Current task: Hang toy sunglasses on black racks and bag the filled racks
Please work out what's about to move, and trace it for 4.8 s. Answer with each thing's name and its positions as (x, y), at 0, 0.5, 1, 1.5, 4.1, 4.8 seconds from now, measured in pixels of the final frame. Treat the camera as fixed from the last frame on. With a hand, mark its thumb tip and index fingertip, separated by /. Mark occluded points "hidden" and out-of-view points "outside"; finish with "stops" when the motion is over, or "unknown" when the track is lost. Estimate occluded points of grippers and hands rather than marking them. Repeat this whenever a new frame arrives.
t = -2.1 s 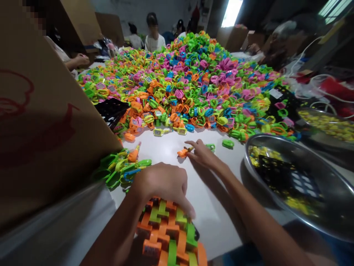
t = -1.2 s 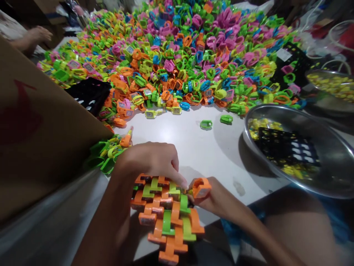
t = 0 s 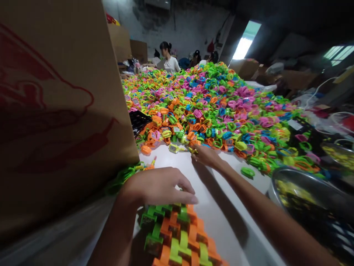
black rack filled with colorful toy sunglasses: (177, 238) (175, 231) (175, 231) outside outside outside
yellow toy sunglasses: (175, 149) (170, 150) (200, 172) outside hidden hidden
yellow toy sunglasses: (194, 151) (200, 174) (208, 206) stops
left hand: (198, 203)/(196, 201) (174, 169)/(167, 176) (194, 179)/(187, 181) (203, 233)/(203, 224) unknown
right hand: (193, 155)/(192, 151) (175, 159)/(176, 158) (201, 193)/(202, 195) outside outside unknown

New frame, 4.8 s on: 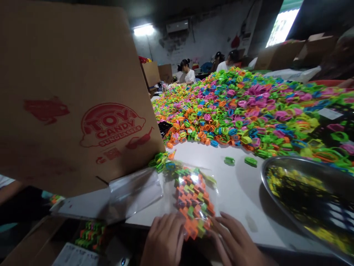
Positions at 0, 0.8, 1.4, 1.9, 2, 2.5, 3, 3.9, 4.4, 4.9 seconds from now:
black rack filled with colorful toy sunglasses: (192, 201) (192, 201) (196, 205) (200, 231) (202, 241) (201, 265) outside outside (198, 264) outside
clear plastic bag: (192, 194) (189, 198) (190, 183) (195, 199) (196, 199) (196, 192) (197, 192) (196, 196) (198, 208) (198, 230)
left hand: (178, 226)/(186, 226) (167, 207)/(172, 213) (170, 170)/(176, 176) (176, 202)/(183, 201) (176, 206)/(185, 207) (184, 203)/(186, 210) (180, 216)/(172, 226) (175, 223)/(180, 220) (169, 244)/(174, 241) outside
right hand: (218, 235)/(209, 222) (216, 204)/(211, 196) (200, 167)/(191, 174) (217, 211)/(210, 209) (221, 215)/(212, 211) (213, 206)/(207, 216) (217, 218)/(218, 230) (216, 224)/(210, 223) (226, 251)/(218, 227) outside/(234, 260)

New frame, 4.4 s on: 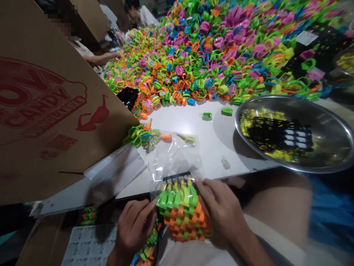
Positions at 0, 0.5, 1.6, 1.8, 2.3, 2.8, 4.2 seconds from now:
clear plastic bag: (176, 168) (179, 185) (179, 191) (180, 193) (176, 195) (176, 197) (173, 206)
left hand: (152, 205)/(155, 202) (159, 227)/(165, 227) (159, 199)/(161, 208) (162, 210)/(163, 220) (169, 220)/(170, 224) (161, 226)/(160, 235) (169, 236)/(180, 241)
right hand: (202, 194)/(194, 179) (212, 212)/(208, 199) (196, 190)/(196, 194) (200, 198)/(202, 203) (203, 202)/(204, 205) (205, 208)/(206, 209) (212, 224)/(204, 215)

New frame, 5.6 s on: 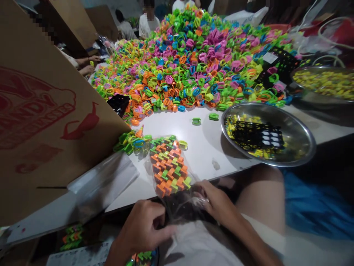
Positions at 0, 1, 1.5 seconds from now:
clear plastic bag: (171, 177) (168, 176) (167, 171)
left hand: (175, 219)/(161, 224) (163, 184)/(168, 183) (165, 197)/(165, 210)

